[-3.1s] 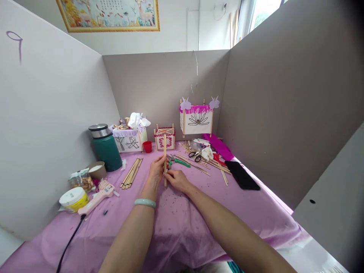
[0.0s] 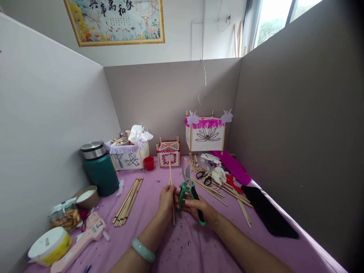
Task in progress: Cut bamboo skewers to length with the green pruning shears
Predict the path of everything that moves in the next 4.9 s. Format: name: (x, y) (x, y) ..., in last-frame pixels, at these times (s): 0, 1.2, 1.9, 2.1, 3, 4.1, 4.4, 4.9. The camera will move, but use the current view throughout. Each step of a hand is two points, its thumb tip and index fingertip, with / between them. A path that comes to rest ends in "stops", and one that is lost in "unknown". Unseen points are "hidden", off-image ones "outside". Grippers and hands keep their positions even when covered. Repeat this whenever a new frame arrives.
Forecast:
green pruning shears: (189, 192) (181, 205) stops
bamboo skewer: (171, 176) (180, 167) (205, 153) (205, 151) (192, 156) (201, 160) (189, 159) (170, 156)
left hand: (176, 185)/(176, 190) (171, 174)/(172, 173) (193, 153)/(194, 154) (194, 153)/(194, 154) (180, 158)/(180, 158) (190, 160)/(186, 161) (177, 161)/(175, 162) (159, 159)/(158, 159)
right hand: (186, 203)/(178, 195) (178, 220)/(183, 196) stops

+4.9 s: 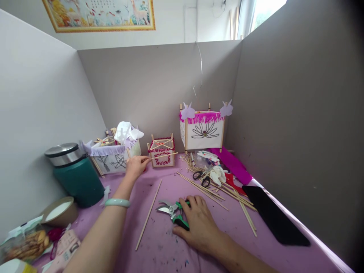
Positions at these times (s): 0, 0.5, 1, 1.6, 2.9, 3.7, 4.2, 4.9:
bamboo skewer: (163, 155) (159, 152) (161, 155) (167, 153) (167, 152) (166, 152) (166, 152) (175, 154)
left hand: (150, 159)/(149, 159) (147, 155)/(149, 155) (152, 156)/(150, 160) (156, 157)/(156, 159) (157, 155)/(155, 157) (155, 155)/(155, 155) (153, 155)/(153, 155) (161, 156)/(161, 157)

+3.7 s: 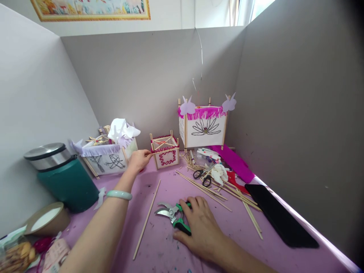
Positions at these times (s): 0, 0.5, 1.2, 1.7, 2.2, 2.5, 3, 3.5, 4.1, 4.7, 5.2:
bamboo skewer: (164, 151) (164, 151) (174, 153) (200, 147) (202, 147) (202, 146) (205, 146) stops
left hand: (152, 154)/(152, 154) (150, 154)/(151, 154) (158, 155)/(158, 156) (185, 150)/(183, 149) (188, 149)/(185, 151) (188, 148)/(185, 151) (191, 148)/(188, 150) (192, 148)/(191, 149) (192, 148)/(191, 150) (192, 149)/(191, 150) (191, 148)/(189, 148)

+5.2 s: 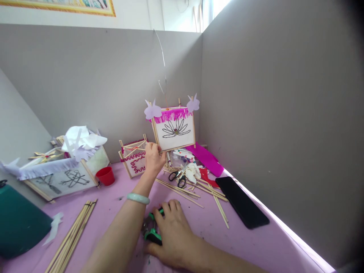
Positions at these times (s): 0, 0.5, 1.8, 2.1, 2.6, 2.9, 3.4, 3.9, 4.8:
green pruning shears: (151, 228) (151, 228) (151, 218) (164, 193) (164, 193) (165, 191) (164, 193) (165, 194) (155, 210)
bamboo skewer: (177, 149) (177, 149) (160, 145) (148, 145) (164, 156) (168, 159) (169, 161) (169, 164) (152, 175)
left hand: (164, 151)/(161, 151) (163, 151)/(161, 153) (144, 153)/(144, 154) (129, 160)/(129, 161) (141, 170)/(140, 172) (146, 172)/(145, 175) (147, 174)/(147, 177) (147, 176)/(148, 178) (133, 193)/(136, 192)
right hand: (143, 250)/(153, 212) (142, 249)/(153, 211) (151, 233)/(156, 208) (157, 205)/(159, 186) (158, 202)/(157, 186) (159, 200)/(158, 188) (158, 202)/(157, 188) (162, 210)/(156, 194) (152, 230)/(149, 225)

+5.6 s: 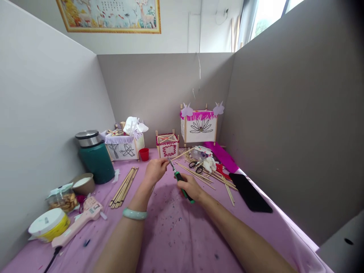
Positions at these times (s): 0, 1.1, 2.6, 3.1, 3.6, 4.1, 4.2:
bamboo skewer: (180, 155) (179, 158) (172, 160) (174, 156) (170, 153) (177, 157) (177, 158)
left hand: (169, 162)/(170, 166) (169, 165)/(169, 170) (160, 155)/(164, 161) (172, 162)/(175, 160) (166, 159)/(167, 160) (170, 163)/(171, 166) (171, 163)/(171, 167)

